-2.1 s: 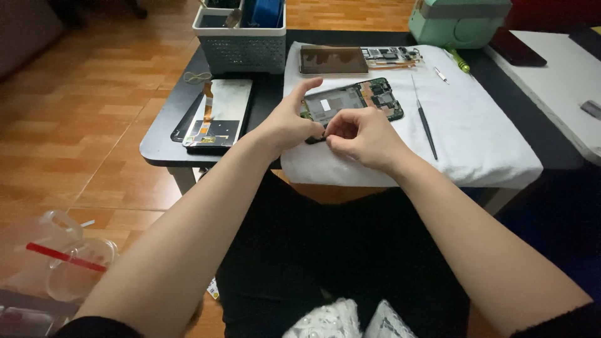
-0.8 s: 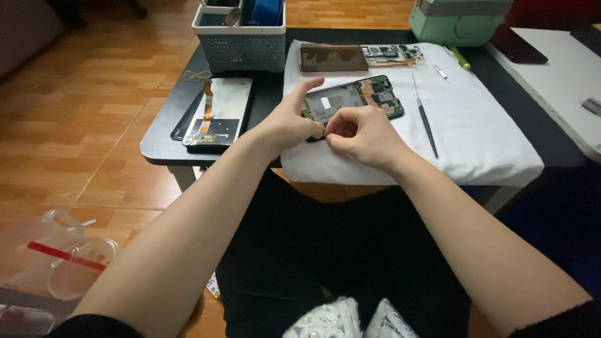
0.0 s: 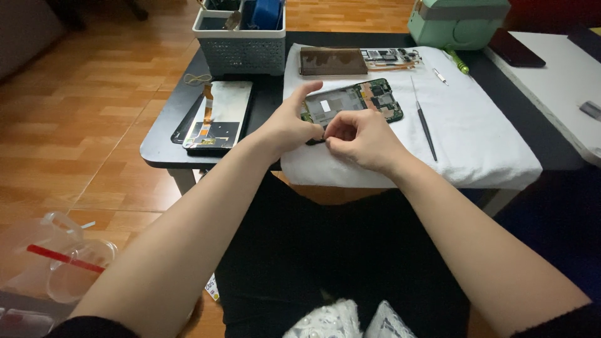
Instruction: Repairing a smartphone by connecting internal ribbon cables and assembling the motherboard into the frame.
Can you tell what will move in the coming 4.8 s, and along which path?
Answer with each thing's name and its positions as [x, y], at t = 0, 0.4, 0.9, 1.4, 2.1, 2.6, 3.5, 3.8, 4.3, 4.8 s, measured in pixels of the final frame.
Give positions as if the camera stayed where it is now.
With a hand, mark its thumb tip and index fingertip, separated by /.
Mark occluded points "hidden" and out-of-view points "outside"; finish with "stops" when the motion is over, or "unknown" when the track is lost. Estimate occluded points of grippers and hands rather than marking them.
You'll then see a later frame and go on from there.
opened smartphone frame with circuit boards: [351, 106] [351, 106] [352, 104] [348, 109] [349, 108] [345, 96] [345, 124] [360, 149] [358, 158] [358, 167]
left hand: [322, 139]/[326, 84] [323, 139]/[325, 84] [322, 135]/[325, 88] [323, 141]/[321, 86] [321, 139]/[314, 85] [333, 126]/[307, 75] [351, 143]/[314, 111] [356, 100]/[333, 93] [351, 111]/[342, 105] [350, 113]/[351, 109]
right hand: [325, 142]/[323, 138] [327, 143]/[325, 137] [327, 141]/[327, 136] [345, 135]/[345, 129] [398, 120]/[399, 121] [393, 109]/[391, 113] [377, 87]/[370, 88] [359, 92]/[356, 94] [352, 106]/[355, 101] [358, 115]/[369, 95]

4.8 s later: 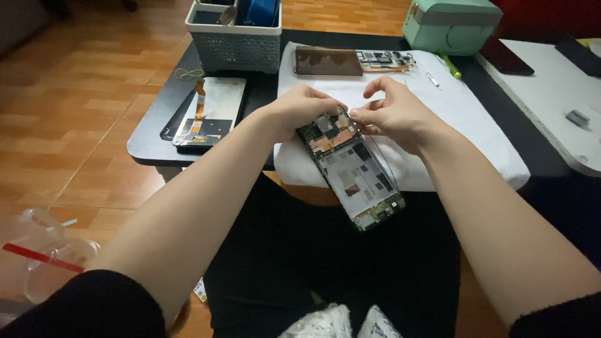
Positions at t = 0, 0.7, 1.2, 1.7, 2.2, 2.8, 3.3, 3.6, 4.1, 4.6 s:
opened smartphone frame with circuit boards: [351, 169] [354, 172] [355, 173] [354, 176] [355, 175] [354, 173] [354, 173] [354, 175] [356, 180] [358, 182]
left hand: [344, 114]/[346, 110] [338, 114]/[343, 111] [343, 118]/[344, 117] [350, 123]/[351, 120] [347, 121]/[351, 117] [341, 108]/[348, 122] [340, 110]/[350, 122] [340, 116]/[350, 120] [342, 125]/[355, 125] [344, 126]/[354, 126]
right hand: [352, 117]/[364, 96] [350, 118]/[358, 99] [347, 119]/[350, 106] [343, 121]/[348, 108] [349, 140]/[355, 144] [349, 125]/[349, 127] [350, 122]/[350, 118] [349, 120]/[346, 115] [347, 125]/[357, 107] [351, 128]/[356, 112]

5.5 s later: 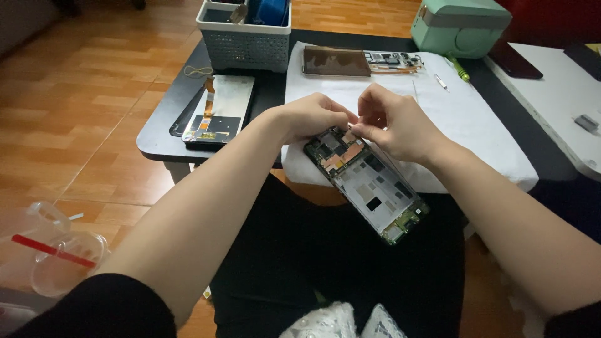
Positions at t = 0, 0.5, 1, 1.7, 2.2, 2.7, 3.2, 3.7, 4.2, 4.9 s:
right hand: [355, 130]/[359, 114] [358, 133]/[358, 120] [350, 130]/[357, 140] stops

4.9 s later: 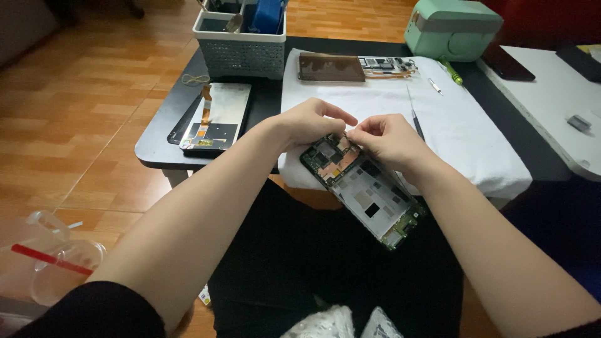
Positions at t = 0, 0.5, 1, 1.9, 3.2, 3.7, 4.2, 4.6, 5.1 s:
left hand: [345, 139]/[361, 128] [344, 134]/[355, 122] [349, 124]/[357, 128] [344, 122]/[353, 127] [349, 133]/[356, 123] [351, 138]/[357, 122] [349, 133]/[357, 118] [349, 138]/[357, 118] [335, 150]/[360, 120]
right hand: [346, 138]/[349, 143] [345, 139]/[350, 141] [346, 140]/[350, 137] [353, 141]/[357, 143] [358, 146]/[362, 146] stops

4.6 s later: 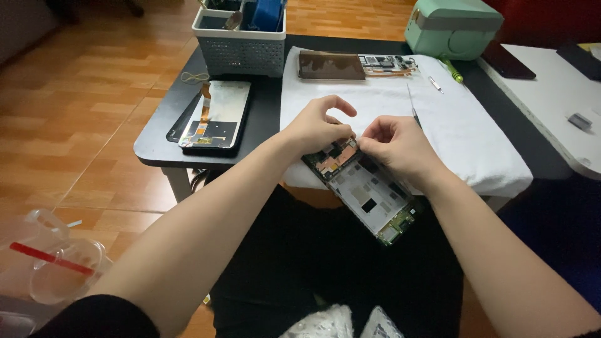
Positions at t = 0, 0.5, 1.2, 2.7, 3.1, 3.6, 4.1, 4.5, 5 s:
opened smartphone frame with circuit boards: [362, 186] [360, 185] [362, 162] stops
left hand: [349, 137]/[358, 116] [335, 148]/[361, 118] [341, 123]/[356, 95] [337, 126]/[346, 103] stops
right hand: [354, 146]/[360, 144] [355, 146]/[360, 145] [357, 119]/[355, 122] [356, 128]/[353, 129] [351, 124]/[350, 127] [352, 129]/[350, 129] [356, 123]/[350, 126] [356, 126]/[352, 125] [357, 128]/[351, 126]

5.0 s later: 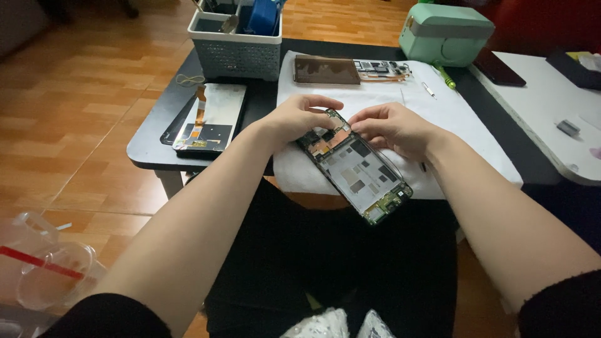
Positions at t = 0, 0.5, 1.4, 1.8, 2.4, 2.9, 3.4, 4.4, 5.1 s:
left hand: [333, 128]/[343, 106] [335, 130]/[344, 107] [333, 128]/[344, 106] [331, 128]/[342, 104] [329, 122]/[345, 108] [334, 135]/[342, 141] [335, 130]/[341, 144] [386, 179]/[362, 155] [388, 176]/[361, 152]
right hand: [351, 131]/[345, 129] [352, 134]/[345, 130] [351, 132]/[344, 128] [354, 135]/[344, 126] [347, 138]/[340, 123] [352, 143]/[352, 140] [367, 158]/[366, 150] [390, 172]/[387, 169] [394, 177]/[390, 179]

